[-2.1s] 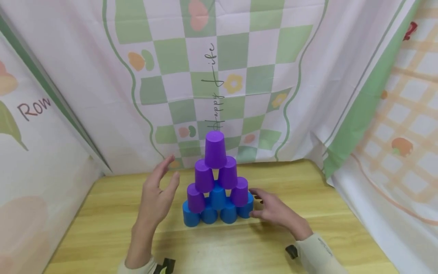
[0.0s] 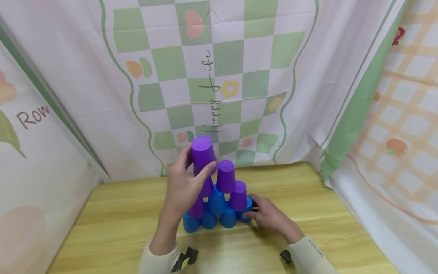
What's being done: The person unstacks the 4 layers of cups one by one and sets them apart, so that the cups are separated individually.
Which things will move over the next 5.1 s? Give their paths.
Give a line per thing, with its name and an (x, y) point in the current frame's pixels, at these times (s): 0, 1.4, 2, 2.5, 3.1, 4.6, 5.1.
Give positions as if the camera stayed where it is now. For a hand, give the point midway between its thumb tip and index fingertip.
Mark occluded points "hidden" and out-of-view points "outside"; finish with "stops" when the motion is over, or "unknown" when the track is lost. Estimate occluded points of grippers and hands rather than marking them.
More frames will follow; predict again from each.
purple plastic cup: (203, 155) (141, 203) (128, 210) (117, 215) (109, 220) stops
left hand: (216, 153) (152, 199) (137, 206) (126, 211) (118, 216) (113, 220) (111, 216)

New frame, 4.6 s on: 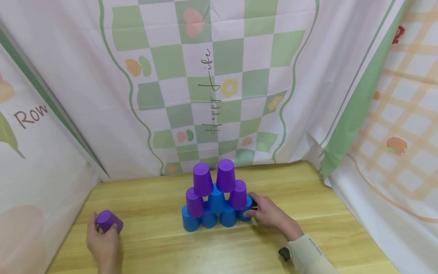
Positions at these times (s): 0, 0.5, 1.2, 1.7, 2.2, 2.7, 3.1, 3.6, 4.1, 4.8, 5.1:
left hand: (113, 220) (110, 216) (111, 205) (129, 195) (155, 186) (174, 183) (188, 178) (207, 173) (213, 172) (212, 173) (209, 173)

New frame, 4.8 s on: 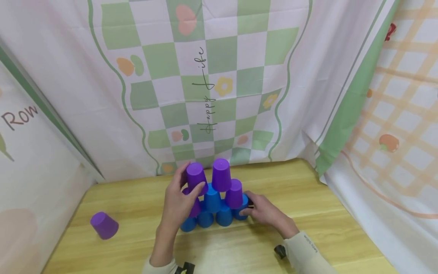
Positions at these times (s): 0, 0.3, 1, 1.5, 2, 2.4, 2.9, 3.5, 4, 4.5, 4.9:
purple plastic cup: (196, 179) (194, 178) (176, 182) (163, 181) (153, 186) (148, 190) (142, 195) (137, 204) (132, 210) (131, 214) (129, 215)
left hand: (207, 173) (204, 173) (184, 176) (170, 176) (160, 180) (155, 183) (150, 189) (145, 200) (139, 206) (138, 210) (136, 211)

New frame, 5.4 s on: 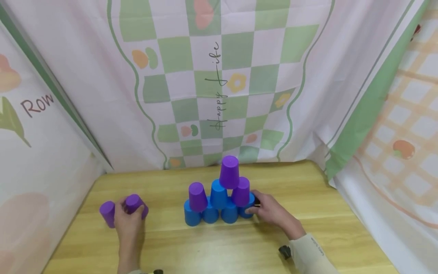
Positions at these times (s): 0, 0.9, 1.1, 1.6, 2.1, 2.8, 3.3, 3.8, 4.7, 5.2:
left hand: (144, 203) (142, 203) (140, 202) (139, 199) (141, 194) (173, 178) (204, 174) (221, 171) (241, 166) (239, 166)

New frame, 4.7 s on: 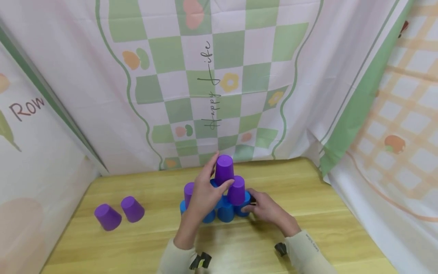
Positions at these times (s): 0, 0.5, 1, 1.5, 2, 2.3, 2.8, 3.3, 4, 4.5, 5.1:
purple plastic cup: (224, 170) (224, 170) (219, 169) (209, 176) (197, 181) (185, 183) (158, 187) (157, 194) (157, 196) stops
left hand: (235, 165) (234, 165) (230, 165) (220, 172) (207, 177) (194, 179) (167, 183) (164, 189) (165, 191) (164, 192) (166, 194)

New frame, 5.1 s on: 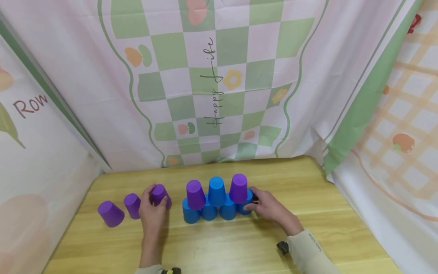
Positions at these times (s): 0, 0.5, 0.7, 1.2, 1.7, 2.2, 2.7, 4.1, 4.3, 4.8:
left hand: (169, 192) (169, 193) (168, 192) (169, 193) (168, 193) (167, 192) (169, 186) (200, 186) (202, 187) (204, 188)

